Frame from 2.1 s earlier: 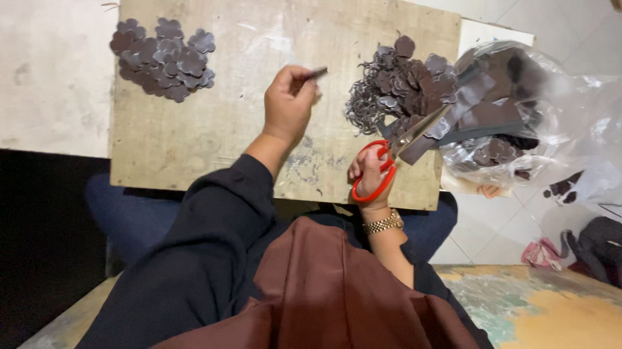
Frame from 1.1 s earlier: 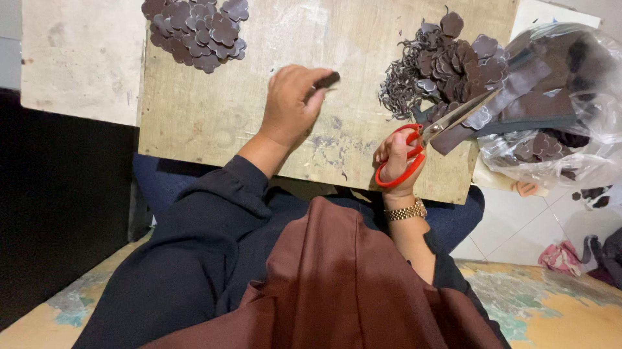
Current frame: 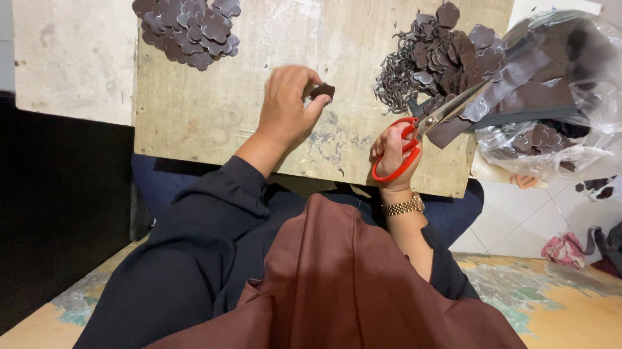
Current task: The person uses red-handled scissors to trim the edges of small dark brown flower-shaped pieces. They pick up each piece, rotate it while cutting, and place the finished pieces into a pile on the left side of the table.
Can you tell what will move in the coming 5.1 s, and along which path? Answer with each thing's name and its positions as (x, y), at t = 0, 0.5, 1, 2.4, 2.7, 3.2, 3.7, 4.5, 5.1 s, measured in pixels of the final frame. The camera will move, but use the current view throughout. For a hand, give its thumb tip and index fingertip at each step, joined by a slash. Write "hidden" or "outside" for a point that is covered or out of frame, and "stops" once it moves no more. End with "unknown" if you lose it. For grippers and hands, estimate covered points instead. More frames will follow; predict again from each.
red-handled scissors: (421, 127) (401, 112) (387, 132) (358, 140) (355, 140) (350, 142) (348, 143) (350, 144) (354, 142)
dark brown flower-shaped piece: (323, 92) (333, 66) (341, 80) (342, 93) (336, 94) (329, 93) (325, 94) (327, 90) (340, 95)
left hand: (325, 100)/(315, 85) (321, 63)/(330, 57) (330, 94)/(319, 33) (338, 103)/(310, 77) (334, 103)/(304, 70) (326, 99)/(296, 65) (323, 98)/(296, 65) (323, 98)/(299, 65) (333, 107)/(330, 112)
right hand: (394, 129)/(392, 139) (369, 132)/(374, 129) (382, 193)/(344, 151) (359, 164)/(337, 167) (360, 168)/(337, 172) (355, 173)/(337, 174) (358, 178)/(335, 174) (355, 172)/(340, 176) (360, 173)/(332, 155)

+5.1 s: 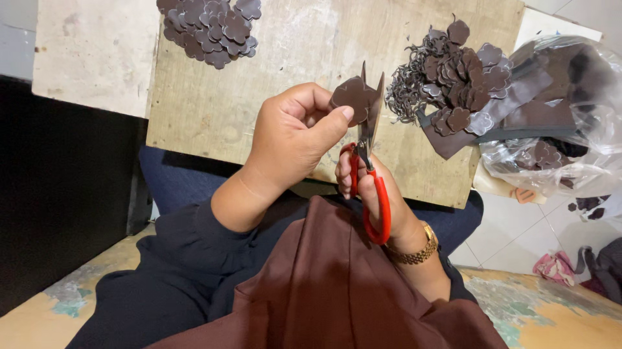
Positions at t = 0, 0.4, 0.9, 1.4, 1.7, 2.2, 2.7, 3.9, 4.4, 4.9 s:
dark brown flower-shaped piece: (354, 101) (351, 101) (348, 98) (348, 101) (348, 102) (347, 103) (345, 106) (352, 113) stops
right hand: (370, 178)/(341, 158) (370, 173)/(349, 178) (366, 177)/(346, 179) (364, 180)/(341, 180) (366, 176)/(344, 181) (363, 179)/(336, 175) (365, 179)/(339, 180) (367, 189)/(329, 156) (366, 188)/(328, 163) (372, 182)/(335, 151)

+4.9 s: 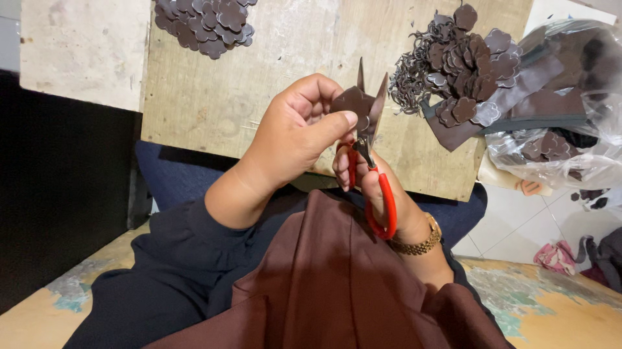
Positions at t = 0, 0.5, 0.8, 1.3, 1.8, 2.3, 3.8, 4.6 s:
dark brown flower-shaped piece: (353, 109) (355, 114) (360, 116) (359, 118) (362, 117) (358, 111) (338, 104) (331, 96)
left hand: (349, 115)/(346, 109) (355, 117)/(354, 113) (356, 118)/(359, 117) (353, 120)/(355, 121) (357, 118)/(358, 116) (357, 115)/(354, 111) (338, 100)/(340, 99) (333, 93)/(333, 94)
right hand: (374, 176)/(336, 143) (372, 183)/(335, 151) (390, 186)/(338, 153) (384, 189)/(339, 152) (381, 183)/(337, 156) (373, 168)/(348, 176) (362, 169)/(347, 178) (355, 172)/(343, 181)

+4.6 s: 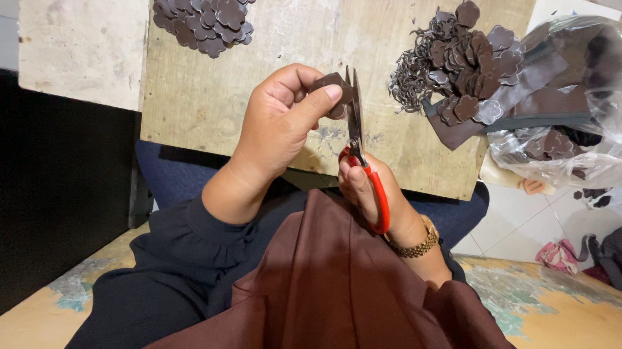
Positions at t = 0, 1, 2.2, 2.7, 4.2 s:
dark brown flower-shaped piece: (331, 95) (345, 94) (337, 86) (337, 97) (343, 93)
left hand: (333, 92)/(334, 92) (351, 103)/(345, 109) (338, 93)/(337, 97) (340, 106)/(340, 109) (340, 100)/(339, 102)

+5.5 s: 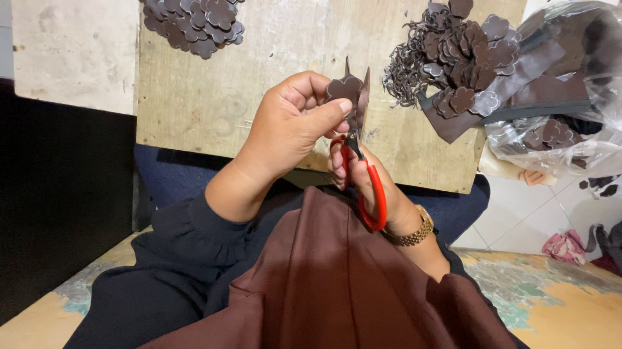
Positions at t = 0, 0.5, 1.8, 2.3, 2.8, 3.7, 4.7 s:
red-handled scissors: (353, 141) (353, 139) (377, 137) (370, 143) (370, 145) (362, 143) (361, 141)
dark brown flower-shaped piece: (344, 94) (342, 91) (360, 89) (353, 96) (352, 101) (342, 96) (344, 100)
left hand: (342, 104)/(342, 100) (343, 103)/(341, 97) (359, 95)/(359, 86) (354, 103)/(355, 95) (353, 108)/(350, 101) (345, 102)/(343, 94) (351, 105)/(346, 101)
right hand: (361, 161)/(331, 161) (360, 161)/(338, 166) (391, 187)/(339, 142) (385, 188)/(338, 162) (382, 182)/(346, 168) (374, 174)/(343, 169) (369, 170)/(340, 167)

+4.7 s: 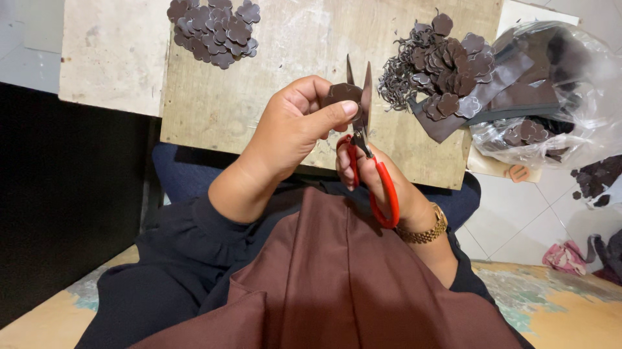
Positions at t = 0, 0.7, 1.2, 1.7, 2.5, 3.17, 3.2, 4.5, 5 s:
red-handled scissors: (360, 138) (358, 138) (358, 136) (355, 136) (353, 139) (350, 141) stops
dark brown flower-shaped piece: (344, 102) (343, 105) (346, 106) (340, 103) (337, 105) (329, 99) (329, 100) (327, 93) (333, 96)
left hand: (350, 105)/(346, 103) (346, 107)/(346, 103) (348, 105)/(346, 100) (344, 105)/(345, 99) (340, 104)/(335, 106) (329, 96)/(329, 100) (328, 96)/(328, 100) (335, 101)/(331, 94) (340, 103)/(335, 98)
right hand: (367, 161)/(341, 164) (367, 160)/(342, 165) (361, 158)/(344, 162) (362, 158)/(344, 166) (359, 158)/(343, 169) (353, 161)/(342, 173) (352, 161)/(341, 173) (352, 166)/(327, 164) (356, 162)/(328, 162)

